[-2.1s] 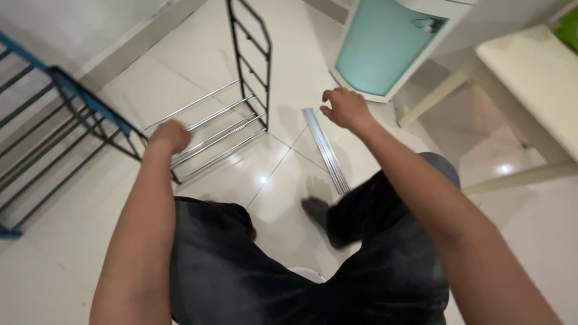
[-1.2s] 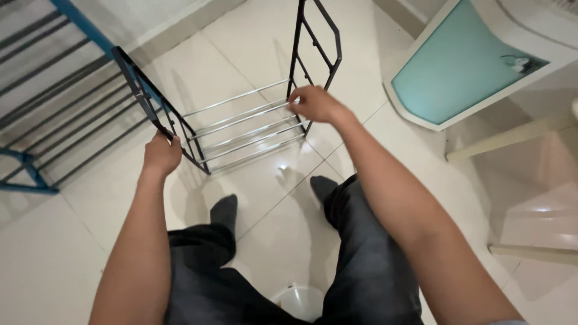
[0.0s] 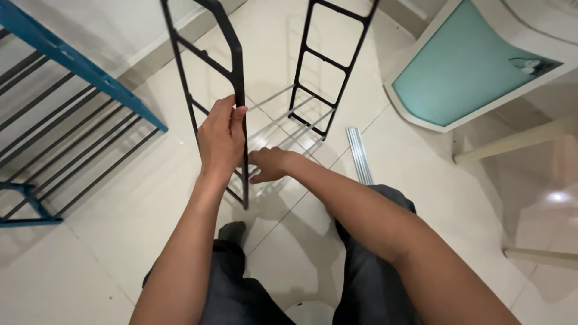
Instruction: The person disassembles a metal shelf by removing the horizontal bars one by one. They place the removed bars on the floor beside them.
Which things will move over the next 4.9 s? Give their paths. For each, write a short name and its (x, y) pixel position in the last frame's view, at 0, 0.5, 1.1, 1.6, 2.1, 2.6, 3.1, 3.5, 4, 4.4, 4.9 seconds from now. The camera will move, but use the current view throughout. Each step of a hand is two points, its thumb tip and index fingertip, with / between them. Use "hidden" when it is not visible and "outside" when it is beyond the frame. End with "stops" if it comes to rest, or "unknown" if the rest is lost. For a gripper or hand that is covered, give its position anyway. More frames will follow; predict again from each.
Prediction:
black-framed metal shelf rack: (275, 113) (270, 123) (260, 139) (251, 161) (259, 162) (262, 157) (261, 158) (262, 159) (242, 156) (214, 158) (200, 148)
silver metal bar: (291, 140) (286, 146) (279, 144) (278, 151) (277, 159) (282, 159) (281, 159) (279, 158) (268, 157) (242, 160) (233, 155)
left hand: (243, 106)/(237, 100) (234, 123)/(220, 101) (217, 151)/(215, 140) (202, 136)/(209, 130) (194, 135)/(204, 132) (189, 134)/(199, 132) (184, 134)/(194, 138) (180, 136)/(192, 136) (182, 135)/(192, 139) (200, 144)/(190, 140) (187, 152)/(172, 142)
right hand: (255, 185)/(243, 166) (232, 182)/(239, 179) (219, 167)/(220, 162) (211, 152)/(213, 155) (205, 150)/(208, 152) (202, 151)/(206, 154) (195, 150)/(211, 156) (194, 152)/(211, 156) (196, 152)/(212, 156) (204, 167)/(208, 158) (265, 126)/(261, 105)

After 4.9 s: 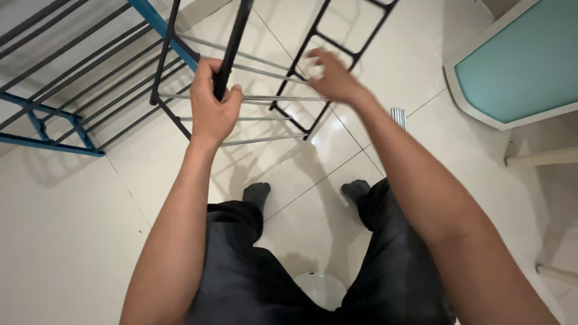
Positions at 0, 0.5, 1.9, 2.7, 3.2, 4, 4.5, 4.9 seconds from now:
black-framed metal shelf rack: (257, 79) (277, 53) (308, 75) (297, 82) (291, 82) (300, 81) (305, 81) (306, 82)
silver metal bar: (282, 98) (300, 85) (301, 96) (301, 92) (293, 106) (295, 113) (295, 109) (290, 114)
left hand: (237, 86)/(225, 72) (213, 89)/(210, 72) (230, 110)/(212, 92) (322, 102)/(316, 79) (337, 85)/(323, 79) (332, 79)/(337, 77) (337, 75)/(336, 75) (336, 79)/(338, 90)
right hand: (310, 81)/(310, 59) (375, 60)/(390, 53) (386, 36)/(387, 31) (348, 63)/(351, 50) (335, 65)/(336, 60) (339, 62)/(344, 60) (336, 64)/(342, 59) (340, 66)/(342, 63)

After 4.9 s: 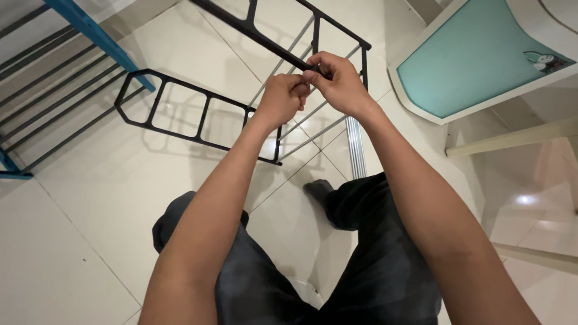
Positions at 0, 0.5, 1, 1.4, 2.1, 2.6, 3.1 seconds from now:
black-framed metal shelf rack: (273, 92) (269, 92) (277, 91) (285, 100) (272, 118) (247, 117) (252, 147)
silver metal bar: (258, 123) (252, 129) (238, 85) (143, 94) (150, 134) (124, 135) (213, 187)
left hand: (303, 86)/(306, 96) (303, 87)/(303, 86) (247, 83)/(241, 85) (154, 88)/(139, 90) (132, 81)/(126, 62) (125, 104)/(106, 88) (164, 123)/(171, 119)
right hand: (306, 73)/(307, 70) (302, 76)/(310, 70) (331, 74)/(340, 74) (379, 68)/(385, 49) (371, 74)/(378, 49) (334, 79)/(341, 48) (370, 102)/(389, 85)

